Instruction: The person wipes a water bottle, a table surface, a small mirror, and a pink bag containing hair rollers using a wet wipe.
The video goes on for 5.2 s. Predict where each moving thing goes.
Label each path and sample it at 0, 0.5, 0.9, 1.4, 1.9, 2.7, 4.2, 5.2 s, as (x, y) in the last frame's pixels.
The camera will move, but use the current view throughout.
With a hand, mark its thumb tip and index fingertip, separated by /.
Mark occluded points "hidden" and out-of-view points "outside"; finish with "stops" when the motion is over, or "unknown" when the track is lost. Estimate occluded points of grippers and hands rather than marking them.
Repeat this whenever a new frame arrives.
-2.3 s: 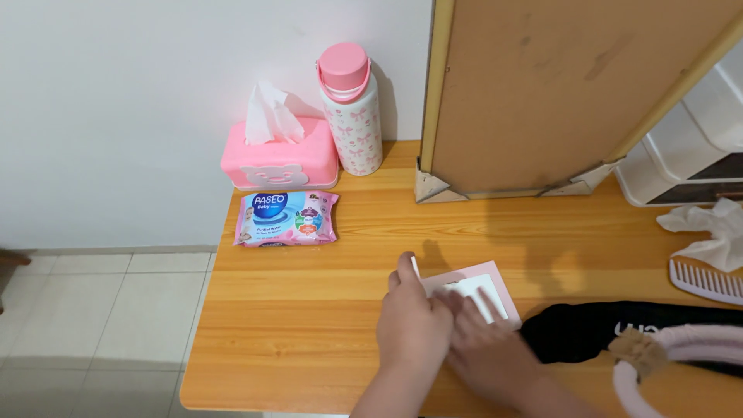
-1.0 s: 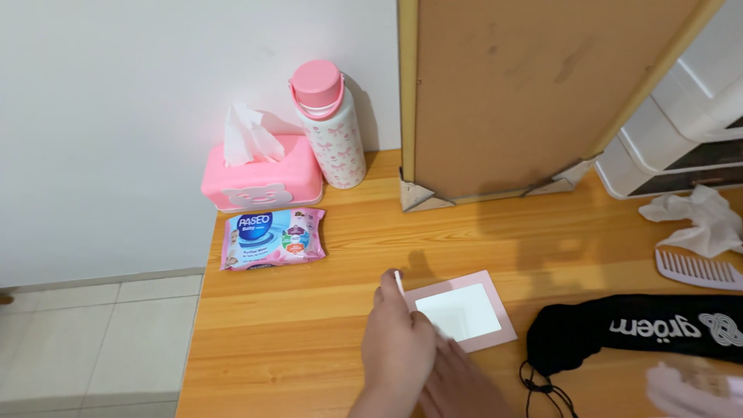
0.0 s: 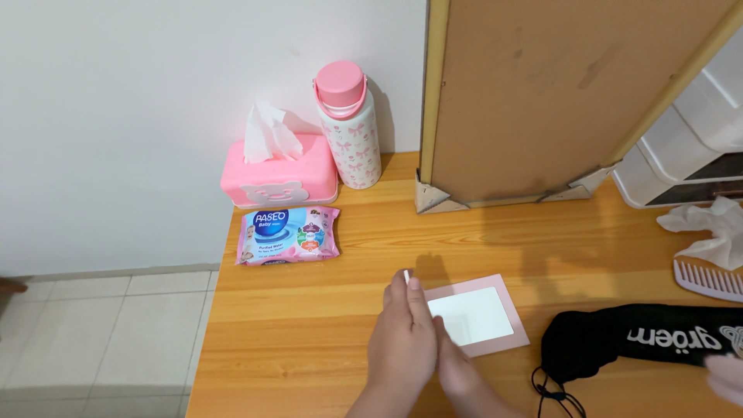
pink folding mirror: (468, 316) (466, 308) (466, 303) (460, 303) (468, 312) (476, 323) (474, 327) (461, 342)
white wet wipe: (436, 366) (430, 387) (433, 300) (440, 320) (534, 284) stops
crumpled white tissue: (711, 232) (711, 232) (711, 232) (711, 232) (711, 232) (512, 343) (421, 327) (519, 305)
left hand: (412, 280)/(404, 270) (409, 273)/(399, 266) (410, 274)/(399, 266) (414, 272)/(401, 264) (417, 270)/(405, 265) (429, 310)/(408, 301) (414, 331)/(387, 297) (418, 328)/(394, 292)
right hand: (433, 315)/(412, 303) (453, 340)/(423, 337) (428, 331)/(433, 297) (426, 361)/(422, 321) (644, 206)/(639, 198) (470, 393)/(446, 334) (441, 362)/(441, 320) (492, 330)/(511, 303)

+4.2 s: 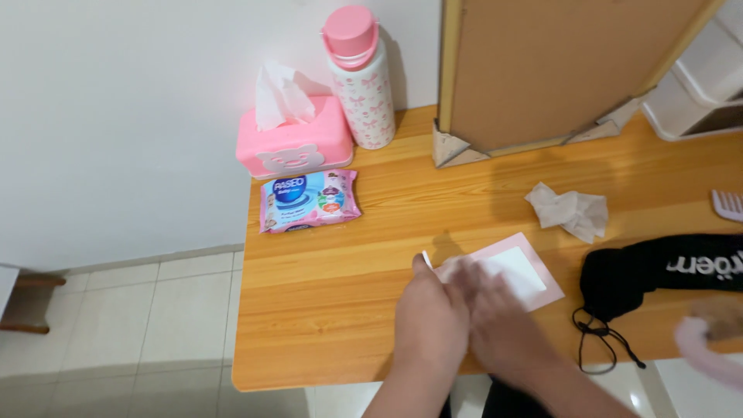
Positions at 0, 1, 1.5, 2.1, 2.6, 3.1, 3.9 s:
pink folding mirror: (505, 276) (493, 292) (511, 283) (506, 287) (514, 280) (495, 293) (487, 287)
crumpled white tissue: (455, 271) (555, 243) (473, 324) (473, 292) (465, 240) (521, 265) (535, 248)
left hand: (444, 284)/(414, 256) (449, 281)/(420, 250) (453, 255)/(427, 246) (445, 256)/(423, 252) (458, 246)/(432, 239) (462, 256)/(440, 243) (429, 258)/(426, 269)
right hand: (472, 317)/(469, 277) (521, 283)/(539, 255) (478, 284)/(446, 269) (451, 297)/(434, 300) (461, 277)/(438, 286) (528, 302)/(518, 294) (528, 270)/(554, 240)

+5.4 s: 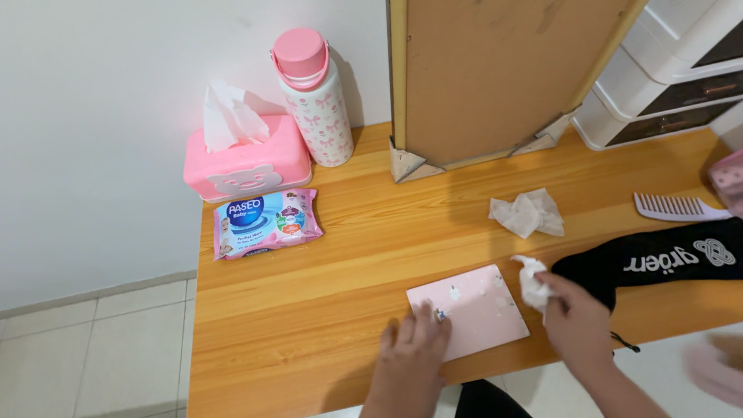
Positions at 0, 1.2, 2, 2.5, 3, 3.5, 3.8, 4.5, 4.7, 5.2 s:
pink folding mirror: (468, 311) (451, 303) (448, 315) (429, 291) (418, 309) (434, 307) (441, 304) (440, 256) (517, 204) (625, 138)
crumpled white tissue: (533, 282) (421, 284) (455, 260) (460, 252) (412, 250) (402, 318) (389, 328) (510, 258) stops
left hand: (445, 381)/(443, 311) (430, 364)/(425, 271) (435, 369)/(434, 282) (400, 319)/(405, 307) (395, 337)/(404, 330) (394, 318)/(398, 331) (413, 332)/(408, 332) (413, 298)/(411, 282) (475, 262)/(469, 250) (517, 264)/(500, 246)
right hand: (549, 297)/(537, 274) (437, 319)/(439, 281) (465, 300)/(464, 267) (471, 284)/(466, 274) (417, 303)/(419, 263) (412, 392)/(398, 354) (418, 399)/(402, 361) (478, 285)/(470, 260) (534, 246)/(533, 228) (633, 156)/(637, 149)

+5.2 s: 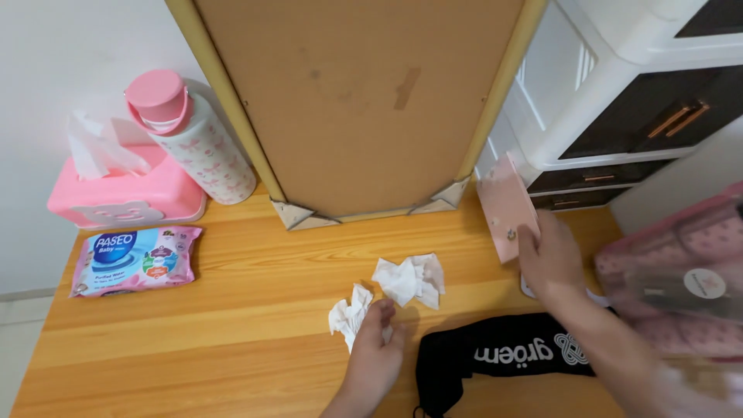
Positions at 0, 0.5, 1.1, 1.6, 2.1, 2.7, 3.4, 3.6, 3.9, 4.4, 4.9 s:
pink folding mirror: (506, 209) (493, 175) stops
white wet wipe: (410, 280) (410, 280) (410, 280) (410, 269) (482, 240) (390, 320) stops
crumpled white tissue: (352, 317) (352, 317) (352, 317) (348, 302) (344, 307) (327, 327) stops
lilac wide-tooth comb: (531, 287) (531, 287) (531, 287) (531, 287) (531, 287) (548, 275) (545, 271) (548, 268) (544, 276) (551, 255) (602, 197)
left hand: (402, 325)/(392, 301) (403, 328)/(393, 303) (385, 335)/(376, 312) (387, 350)/(379, 307) (344, 368)/(357, 321) (446, 392)/(420, 336) (435, 395)/(421, 341) (430, 396)/(416, 342) (425, 399)/(412, 344) (423, 401)/(411, 350) unknown
right hand: (521, 226)/(529, 217) (503, 190)/(521, 190) (495, 186)/(506, 200) (410, 309)/(390, 288) (452, 265)/(460, 241) (550, 282)/(553, 246) (552, 286)/(551, 256) (564, 286)/(567, 256) (567, 293)/(569, 265) (565, 263)/(560, 253) (608, 212)/(598, 209)

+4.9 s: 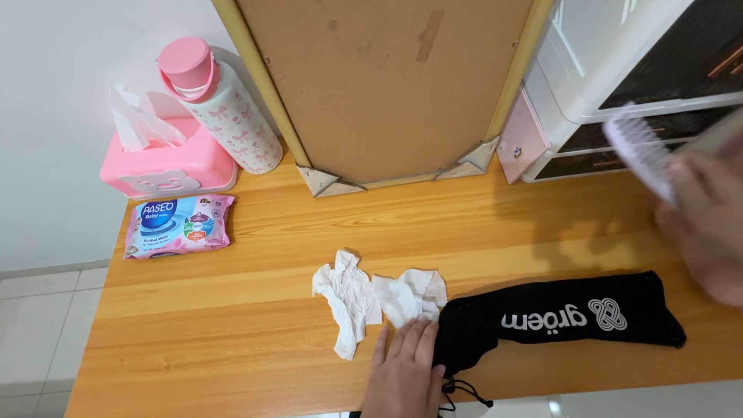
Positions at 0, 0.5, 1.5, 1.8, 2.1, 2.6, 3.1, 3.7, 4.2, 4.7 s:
lilac wide-tooth comb: (646, 160) (616, 177) (554, 212) (545, 214) (537, 195) (533, 185) (533, 185) (530, 181) hidden hidden
right hand: (653, 177)/(641, 175) (607, 236)/(610, 226) (577, 251)/(587, 230) (572, 275)/(558, 237) (555, 255)/(540, 212) (540, 220)/(532, 198) (534, 205)/(557, 198) (524, 205)/(524, 194) (501, 182)/(519, 136) (499, 151)/(528, 123)

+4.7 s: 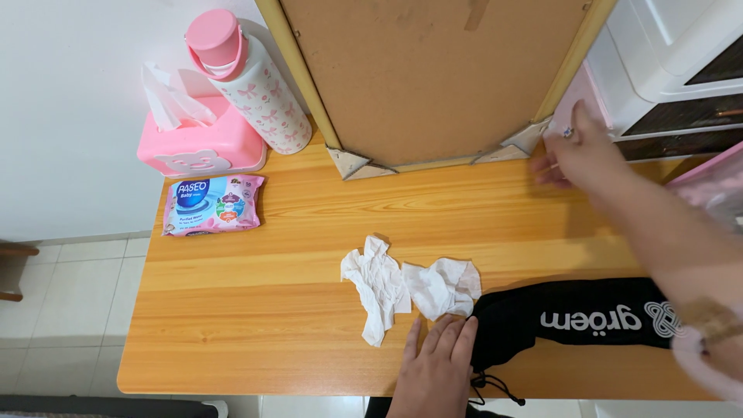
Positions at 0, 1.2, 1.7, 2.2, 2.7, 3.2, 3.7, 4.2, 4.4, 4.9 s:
pink bag of hair rollers: (716, 188) outside hidden (218, 345) outside outside outside outside outside outside
left hand: (469, 368)/(467, 319) (577, 369)/(612, 338) (652, 354)/(625, 244) (224, 371)/(189, 281) (101, 393)/(106, 331) (78, 374)/(79, 347) (6, 370)/(11, 346) outside outside outside
right hand: (549, 138)/(585, 104) outside outside (300, 358)/(343, 252) (214, 381)/(235, 318) (175, 342)/(185, 317) (84, 373)/(91, 351) outside outside outside

